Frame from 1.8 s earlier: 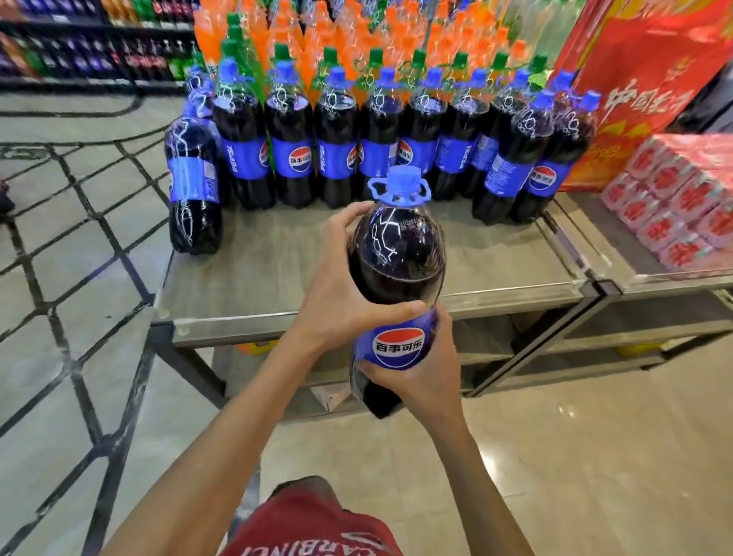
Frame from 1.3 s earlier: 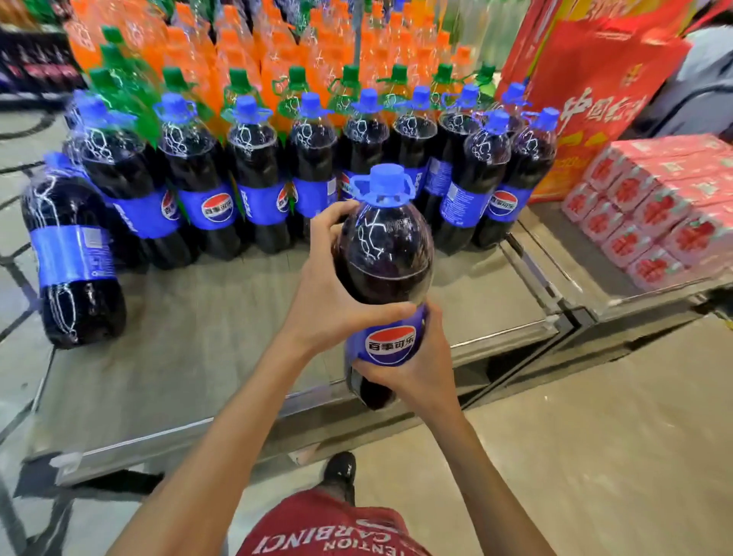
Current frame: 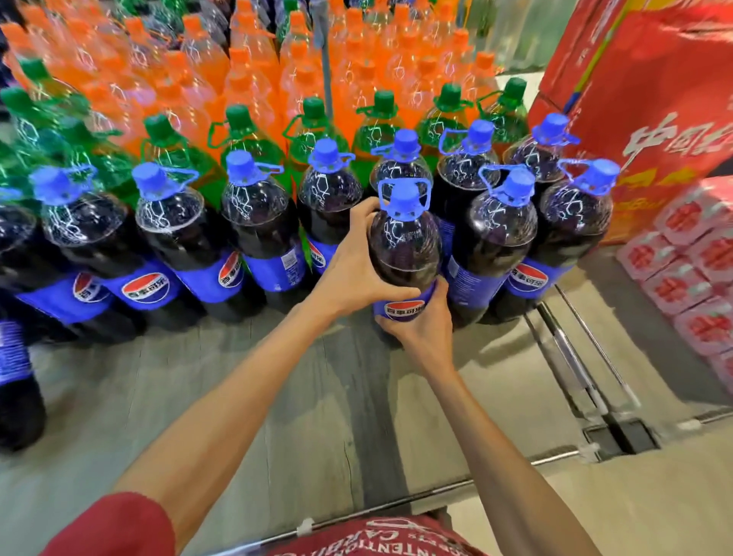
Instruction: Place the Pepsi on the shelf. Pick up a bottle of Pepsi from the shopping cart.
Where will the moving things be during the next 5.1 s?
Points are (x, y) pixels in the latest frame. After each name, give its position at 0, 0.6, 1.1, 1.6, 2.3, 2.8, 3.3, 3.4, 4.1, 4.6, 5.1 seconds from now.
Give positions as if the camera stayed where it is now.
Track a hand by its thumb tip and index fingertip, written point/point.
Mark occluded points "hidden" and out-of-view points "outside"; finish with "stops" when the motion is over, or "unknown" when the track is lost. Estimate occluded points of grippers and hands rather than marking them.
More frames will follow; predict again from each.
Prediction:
large Pepsi bottle: (404, 261) (404, 253) (416, 252) (419, 256) (406, 272) (403, 276) (403, 276) (403, 276) hidden hidden hidden
left hand: (414, 292)/(383, 206) (414, 288)/(384, 204) (421, 292)/(399, 208) (423, 291)/(396, 209) (384, 281)/(383, 225) (366, 309)/(372, 277) (459, 370)/(474, 317) (491, 408)/(510, 351) outside unknown
right hand: (376, 318)/(421, 277) (381, 308)/(432, 277) (383, 305)/(448, 287) (383, 304)/(448, 286) (406, 319)/(436, 293) (434, 351)/(455, 323) (517, 426)/(557, 391) (543, 474)/(592, 437) unknown

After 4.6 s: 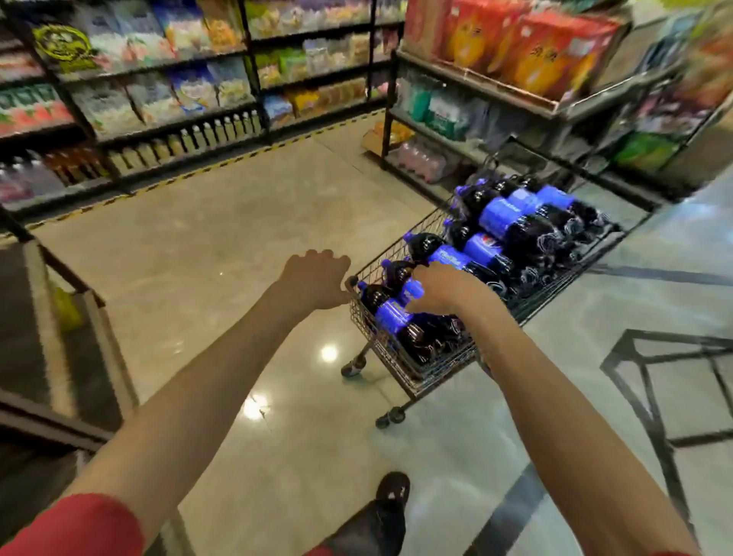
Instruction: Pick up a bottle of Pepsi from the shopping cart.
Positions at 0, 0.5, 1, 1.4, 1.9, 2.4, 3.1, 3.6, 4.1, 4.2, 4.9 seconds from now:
large Pepsi bottle: (510, 220) (510, 220) (510, 220) (510, 220) (510, 220) (500, 219) (504, 215) (509, 211) (520, 201) (524, 204) (598, 295)
left hand: (353, 292)/(343, 265) (456, 241)/(447, 225) (493, 218)/(483, 208) (500, 205)/(486, 201) (491, 196)/(465, 200) (497, 189)/(458, 203) (501, 190)/(466, 191) (513, 186)/(473, 184) (527, 178)/(481, 173) (531, 183)/(483, 180) (622, 266)/(579, 292)
right hand: (408, 307)/(418, 277) (510, 266)/(522, 245) (541, 239)/(549, 221) (537, 222)/(539, 208) (518, 223)/(522, 207) (512, 226)/(518, 209) (513, 223)/(512, 210) (520, 228)/(515, 212) (539, 222)/(519, 207) (548, 227)/(522, 211) (638, 322)/(576, 295)

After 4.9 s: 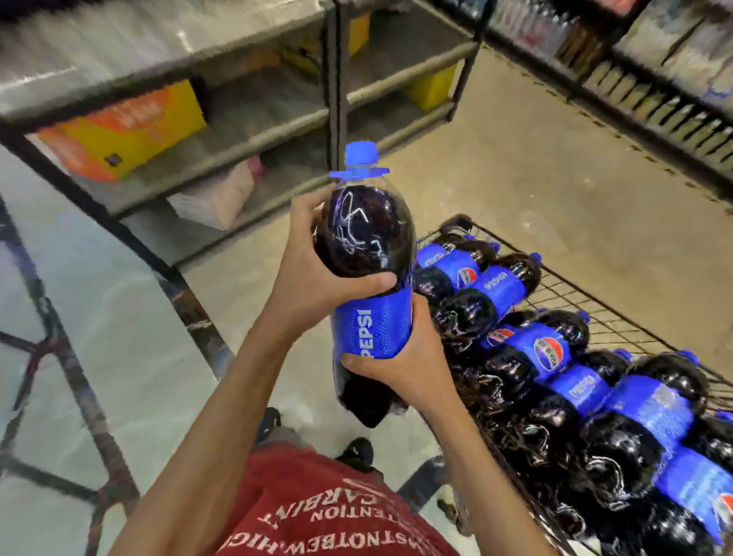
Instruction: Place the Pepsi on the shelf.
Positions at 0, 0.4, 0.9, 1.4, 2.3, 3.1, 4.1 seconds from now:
large Pepsi bottle: (369, 287) (163, 267) outside outside outside outside outside
left hand: (391, 279)/(342, 201) (149, 251)/(73, 170) outside outside outside outside outside
right hand: (343, 361)/(388, 301) (151, 350)/(205, 266) outside/(26, 217) outside/(32, 105) outside outside outside

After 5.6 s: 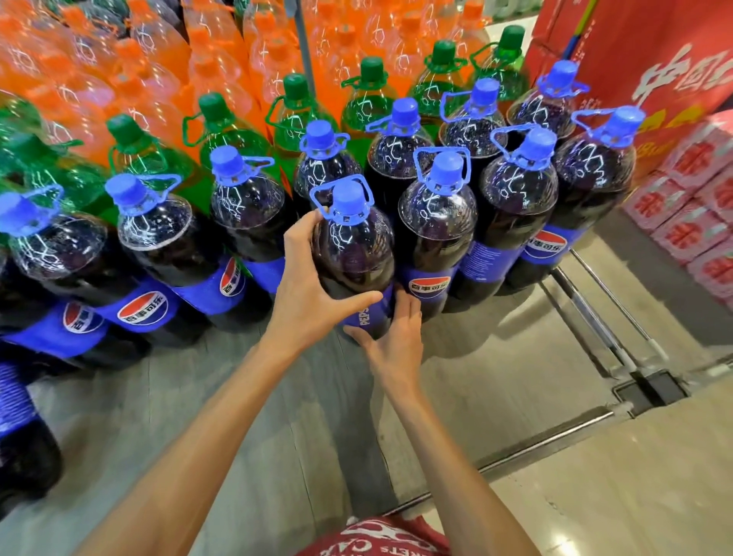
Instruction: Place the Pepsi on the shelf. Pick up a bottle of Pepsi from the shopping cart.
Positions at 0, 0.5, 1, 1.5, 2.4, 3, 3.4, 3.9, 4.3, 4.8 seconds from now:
left hand: (377, 297)/(321, 213) (372, 302)/(319, 215) (344, 295)/(313, 218) (276, 343)/(278, 303) outside unknown
right hand: (345, 323)/(395, 287) (344, 321)/(396, 286) (343, 328)/(391, 287) (349, 369)/(386, 337) outside unknown

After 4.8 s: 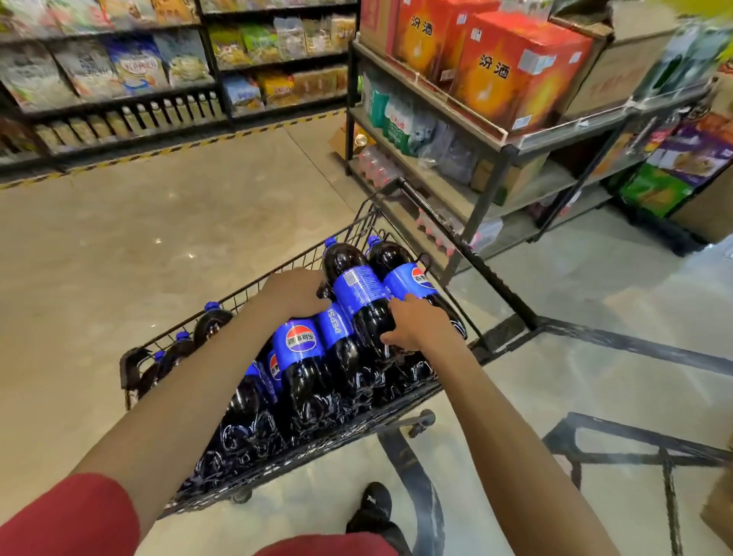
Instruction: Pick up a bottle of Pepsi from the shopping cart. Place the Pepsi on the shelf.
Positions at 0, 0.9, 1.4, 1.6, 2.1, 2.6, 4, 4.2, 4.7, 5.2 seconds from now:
large Pepsi bottle: (361, 296) (361, 294) (359, 294) (361, 291) (369, 292) (365, 300) outside outside hidden hidden
left hand: (329, 300)/(320, 285) (363, 252)/(327, 260) (360, 254)/(326, 250) (362, 250)/(325, 243) (372, 261)/(332, 233) (369, 268)/(318, 240) unknown
right hand: (382, 336)/(396, 310) (361, 314)/(386, 282) (359, 319)/(387, 279) (360, 321)/(382, 280) (373, 334)/(382, 297) (380, 347)/(380, 302) outside outside unknown

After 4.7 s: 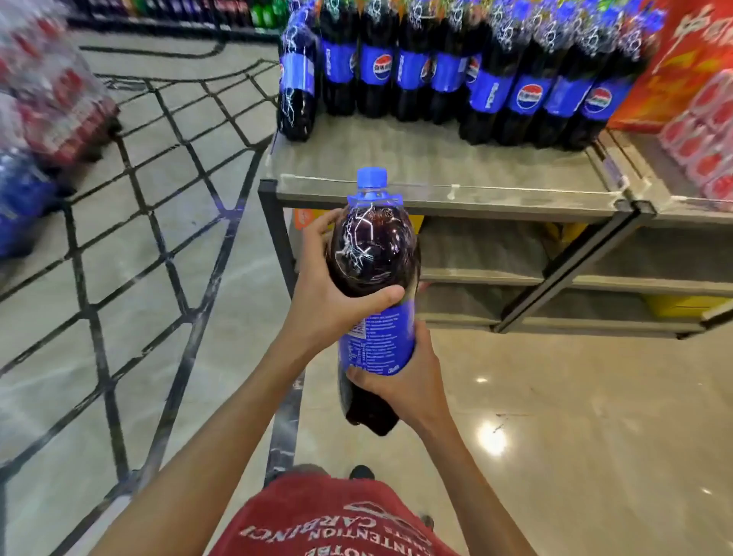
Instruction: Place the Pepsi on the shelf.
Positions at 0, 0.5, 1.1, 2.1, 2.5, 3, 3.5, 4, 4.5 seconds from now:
large Pepsi bottle: (374, 304) (397, 188) (428, 96) (454, 62) (457, 67) stops
left hand: (401, 292)/(347, 215) (416, 175)/(376, 118) (444, 84)/(416, 40) (460, 67)/(453, 12) (460, 71)/(454, 24) (464, 71)/(460, 26) (460, 74)/(459, 26) (460, 74)/(456, 26) (461, 72)/(453, 26)
right hand: (344, 371)/(389, 319) (374, 246)/(407, 211) (405, 144)/(435, 122) (431, 106)/(456, 90) (433, 108)/(458, 96) (434, 109)/(468, 103) (437, 114)/(468, 109) stops

